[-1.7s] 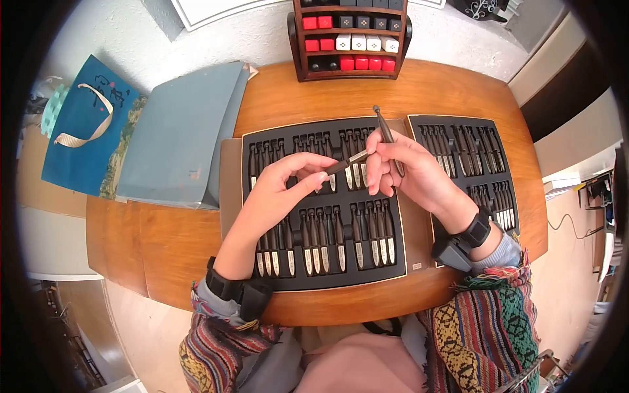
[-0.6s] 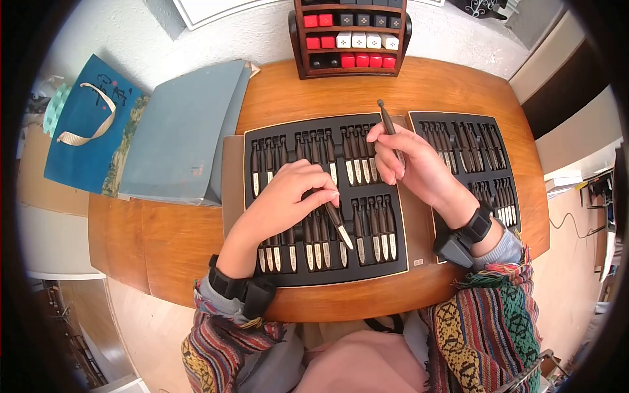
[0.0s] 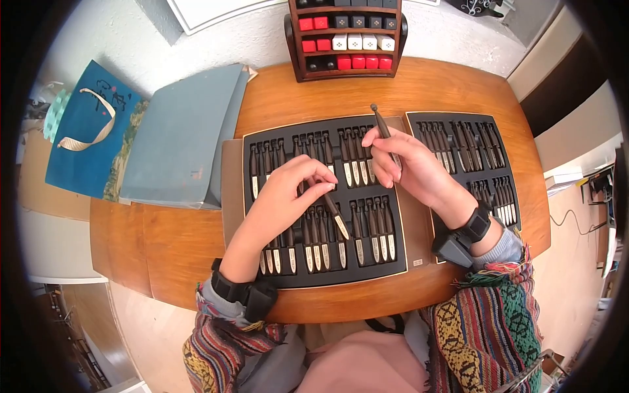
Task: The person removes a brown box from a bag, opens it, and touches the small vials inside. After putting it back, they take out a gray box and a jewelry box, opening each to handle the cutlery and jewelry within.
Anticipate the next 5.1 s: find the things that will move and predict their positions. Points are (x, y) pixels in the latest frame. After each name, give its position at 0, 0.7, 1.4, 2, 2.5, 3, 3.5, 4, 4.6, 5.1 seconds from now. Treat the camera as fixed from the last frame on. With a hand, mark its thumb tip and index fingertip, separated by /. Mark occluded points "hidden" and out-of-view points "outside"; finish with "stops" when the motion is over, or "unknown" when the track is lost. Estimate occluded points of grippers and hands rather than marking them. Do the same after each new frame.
small knife with dark wooden handle: (335, 213) (338, 214) (340, 222) stops
left hand: (329, 188)/(330, 182) (337, 199)/(340, 180) (336, 213)/(333, 200) (336, 211)/(333, 201) (339, 219)/(332, 206) (340, 220)/(334, 206) (340, 219)/(335, 199) (339, 216)/(336, 197) (338, 210)/(336, 196) (343, 216)/(337, 199)

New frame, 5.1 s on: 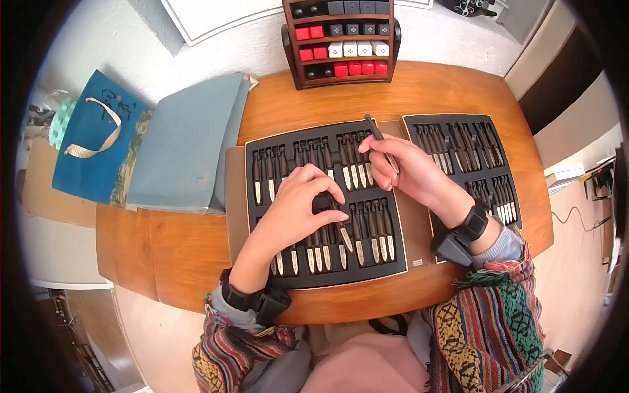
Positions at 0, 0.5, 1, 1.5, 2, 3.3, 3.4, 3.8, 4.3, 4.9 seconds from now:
left hand: (342, 218)/(336, 202) (342, 217)/(337, 200) (343, 218)/(336, 199) (343, 217)/(335, 199) (343, 208)/(334, 199) stops
right hand: (375, 140)/(362, 150) (375, 140)/(362, 150) (375, 139)/(361, 148) (376, 139)/(362, 150) (376, 139)/(361, 150) (386, 126)/(360, 135) stops

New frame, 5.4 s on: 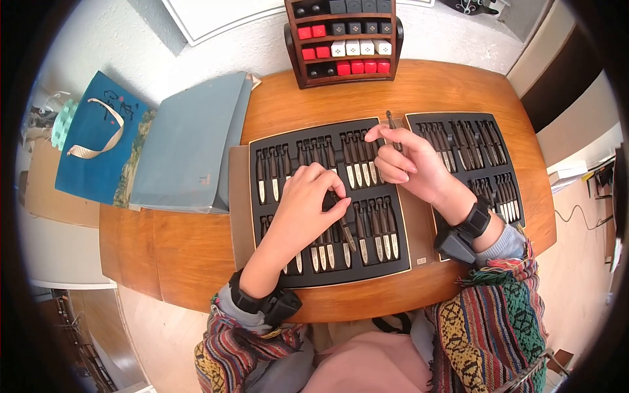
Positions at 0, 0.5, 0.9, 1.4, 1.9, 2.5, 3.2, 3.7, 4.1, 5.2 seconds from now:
small knife with dark wooden handle: (395, 137) (397, 135) (382, 182) (363, 211) (369, 224) (377, 227) (379, 230) (377, 233) (371, 236) (371, 238)
left hand: (346, 201)/(336, 194) (339, 185)/(336, 199) (338, 186)/(333, 199) (337, 185)/(332, 194) (337, 185)/(332, 195) (340, 192)/(332, 191) stops
right hand: (386, 128)/(368, 140) (388, 125)/(367, 139) (361, 172)/(348, 186) (352, 202)/(344, 214) (359, 235)/(355, 237) (356, 194)/(353, 204) (361, 208)/(345, 209) (356, 200)/(345, 205) (356, 194)/(342, 202) (364, 226)/(377, 212)

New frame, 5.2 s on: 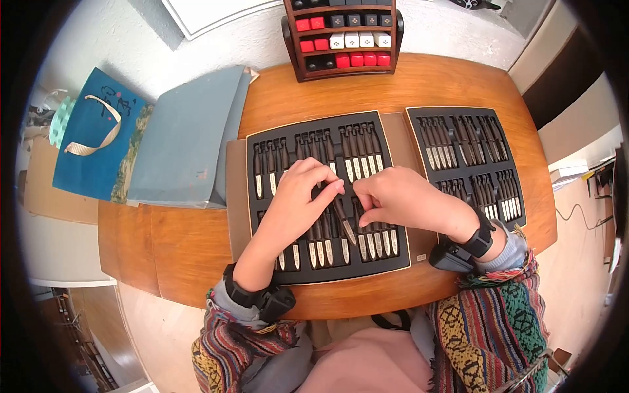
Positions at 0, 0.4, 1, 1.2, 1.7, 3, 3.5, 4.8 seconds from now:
left hand: (338, 186)/(333, 189) (338, 185)/(333, 188) (337, 184)/(332, 187) (337, 186)/(332, 187) (335, 206)/(338, 192) (337, 199)/(323, 195) stops
right hand: (362, 221)/(376, 207) (366, 239)/(379, 212) (369, 251)/(366, 211) (370, 250)/(369, 213) (352, 232)/(377, 216) (346, 222)/(376, 211) (350, 230)/(376, 217) (349, 231)/(370, 211)

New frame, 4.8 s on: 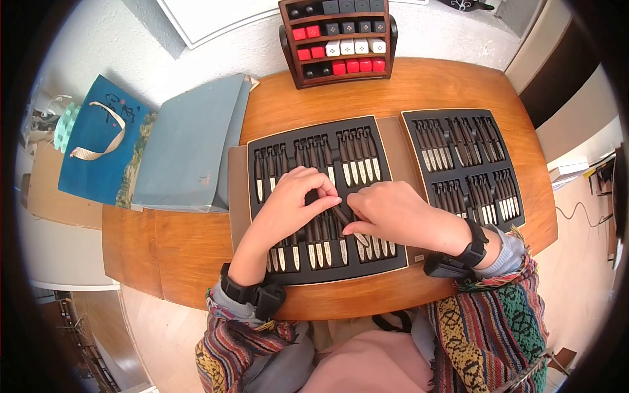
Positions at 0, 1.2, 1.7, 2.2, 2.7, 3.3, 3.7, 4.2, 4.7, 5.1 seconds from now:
small knife with dark wooden handle: (349, 225) (348, 209) (341, 213) (341, 230) stops
left hand: (337, 202)/(327, 198) (336, 202)/(335, 196) (328, 189)/(328, 189) (339, 203)/(326, 202) (336, 206)/(333, 203) (338, 209)/(335, 203) (339, 207)/(335, 203) (338, 203)/(333, 201) unknown
right hand: (347, 232)/(367, 212) (349, 222)/(368, 213) (337, 217)/(370, 217) (335, 216)/(369, 217) (337, 216)/(368, 215) (340, 221)/(360, 210) (343, 222)/(359, 210) stops

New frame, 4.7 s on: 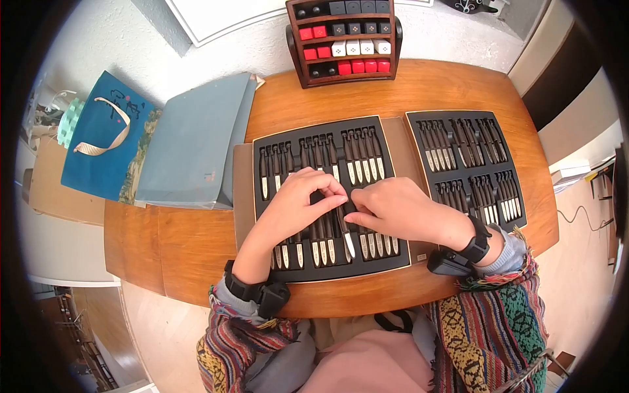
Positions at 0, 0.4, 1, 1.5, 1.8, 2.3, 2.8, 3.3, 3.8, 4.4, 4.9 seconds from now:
small knife with dark wooden handle: (346, 230) (346, 230) (346, 230) (346, 230) (348, 229) (341, 230) (337, 235) (337, 246) stops
right hand: (350, 220)/(366, 209) (350, 219)/(366, 209) (351, 218)/(367, 209) (351, 219)/(368, 209) (350, 218)/(368, 208) (355, 221)/(371, 211) (354, 218)/(367, 208) (354, 219)/(370, 210) (355, 219)/(370, 210) (350, 249)/(363, 208) (354, 255)/(360, 213)

